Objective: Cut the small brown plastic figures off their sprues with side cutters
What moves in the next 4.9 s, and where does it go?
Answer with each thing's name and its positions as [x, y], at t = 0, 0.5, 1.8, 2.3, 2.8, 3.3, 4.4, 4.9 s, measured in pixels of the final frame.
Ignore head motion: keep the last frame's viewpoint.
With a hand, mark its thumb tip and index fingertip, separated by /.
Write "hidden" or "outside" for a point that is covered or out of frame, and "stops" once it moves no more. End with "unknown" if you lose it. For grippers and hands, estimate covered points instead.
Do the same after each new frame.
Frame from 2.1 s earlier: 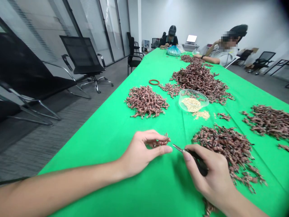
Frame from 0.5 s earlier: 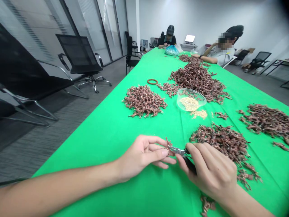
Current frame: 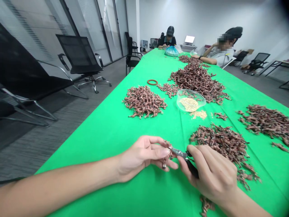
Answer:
black-handled side cutters: [186, 159] [186, 164] [201, 144] [187, 160] [186, 164] [186, 166] [212, 133] [248, 129]
small brown plastic figure: [167, 154] [168, 160] [161, 153] [161, 151] [160, 155] [161, 158] [160, 154] [159, 154]
left hand: [172, 152]/[173, 150] [175, 163]/[168, 155] [170, 160]/[170, 152] [171, 161]/[172, 153] [170, 165]/[174, 157] [170, 169]/[174, 161] [176, 164]/[170, 159] [178, 165]/[170, 160]
right hand: [180, 159]/[188, 150] [177, 163]/[185, 153] [195, 148]/[191, 140] [181, 162]/[179, 157] [180, 166]/[178, 163] [179, 168]/[177, 166] [223, 137]/[200, 132] [284, 120]/[238, 126]

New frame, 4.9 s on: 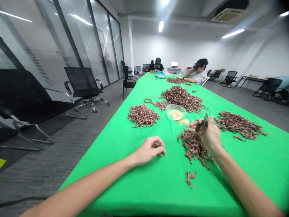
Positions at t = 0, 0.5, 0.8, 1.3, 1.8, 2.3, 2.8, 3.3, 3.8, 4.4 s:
black-handled side cutters: [203, 124] [223, 119] [223, 120] [220, 122] [218, 122] [215, 122] [214, 122] [211, 122] [208, 123] [208, 122]
small brown plastic figure: [157, 145] [158, 145] [158, 145] [158, 146] [159, 146] [159, 146] [158, 145] [158, 147] [147, 120] [157, 112]
left hand: [168, 148]/[165, 149] [168, 149]/[165, 150] [168, 151]/[165, 151] [168, 151]/[165, 151] [168, 151]/[165, 151] [168, 151]/[164, 151] [168, 150]/[164, 150] [167, 155]/[166, 153] [155, 121]/[154, 121] [162, 113]/[163, 113]
right hand: [213, 116]/[200, 123] [229, 113]/[218, 120] [229, 114]/[219, 120] [227, 114]/[216, 121] [224, 115]/[213, 121] [221, 115]/[210, 123] [219, 116]/[209, 123] [214, 118]/[207, 125] [210, 120]/[204, 126] [210, 121]/[204, 127]

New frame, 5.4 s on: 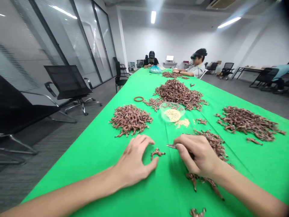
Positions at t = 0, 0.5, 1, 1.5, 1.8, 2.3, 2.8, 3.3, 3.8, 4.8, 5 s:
black-handled side cutters: [182, 149] [174, 164] [175, 165] [176, 163] [175, 163] [173, 170] [171, 172] [170, 171] [171, 171] [172, 172] [173, 164]
small brown plastic figure: [157, 153] [157, 159] [152, 158] [154, 159] [153, 160] [154, 165] [155, 167] [155, 167] [153, 165] [153, 166] [151, 159]
left hand: [155, 158]/[156, 149] [155, 161]/[161, 161] [148, 158]/[161, 155] [153, 166]/[159, 156] [153, 164]/[158, 162] [155, 174]/[159, 167] [158, 178]/[162, 172] [159, 180]/[161, 176] [156, 175]/[162, 169] [153, 172]/[162, 166] [154, 168]/[157, 164]
right hand: [178, 148]/[176, 150] [172, 164]/[170, 157] [174, 164]/[172, 161] [174, 164]/[173, 160] [173, 164]/[171, 159] [170, 173]/[171, 161] [169, 178]/[170, 160] [168, 174]/[172, 163] [167, 171]/[168, 171] [165, 169]/[168, 178] [168, 165]/[168, 167]

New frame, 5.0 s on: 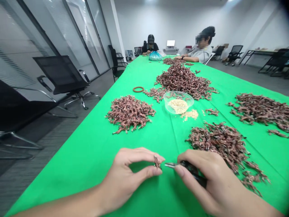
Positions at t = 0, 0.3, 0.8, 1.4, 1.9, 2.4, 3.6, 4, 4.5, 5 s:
black-handled side cutters: [185, 168] [182, 170] [182, 171] [182, 173] [183, 165] [183, 174] [180, 171] stops
left hand: [161, 173]/[165, 169] [164, 177]/[166, 170] [164, 178]/[167, 171] [166, 179]/[167, 175] [164, 174]/[165, 163] [163, 170]/[161, 162] [165, 174]/[161, 167] [165, 175]/[162, 169] stops
right hand: [179, 170]/[178, 171] [175, 172]/[175, 174] [174, 173]/[176, 177] [175, 175]/[178, 181] [176, 169]/[177, 169] [176, 178]/[174, 170] [173, 175]/[172, 168] stops

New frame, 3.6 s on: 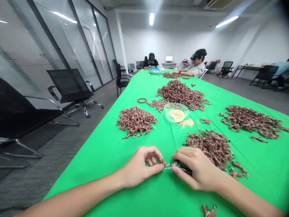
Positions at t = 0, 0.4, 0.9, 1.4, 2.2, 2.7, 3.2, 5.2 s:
small brown plastic figure: [162, 162] [162, 163] [162, 164] [162, 164] [160, 161] [158, 158] [156, 159] hidden
left hand: [168, 168]/[165, 164] [168, 169]/[165, 166] [168, 169]/[165, 166] [168, 169]/[165, 166] [168, 165]/[162, 159] [167, 164]/[163, 157] [168, 169]/[164, 161] unknown

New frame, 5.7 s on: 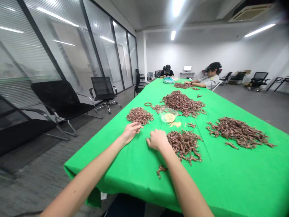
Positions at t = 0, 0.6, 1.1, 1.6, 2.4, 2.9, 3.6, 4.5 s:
black-handled side cutters: hidden hidden [154, 141] [162, 135] [150, 139] [151, 137] [151, 142] [151, 144]
small brown plastic figure: [138, 128] [140, 132] [141, 135] [144, 136] [142, 137] [145, 134] [142, 139] [141, 141]

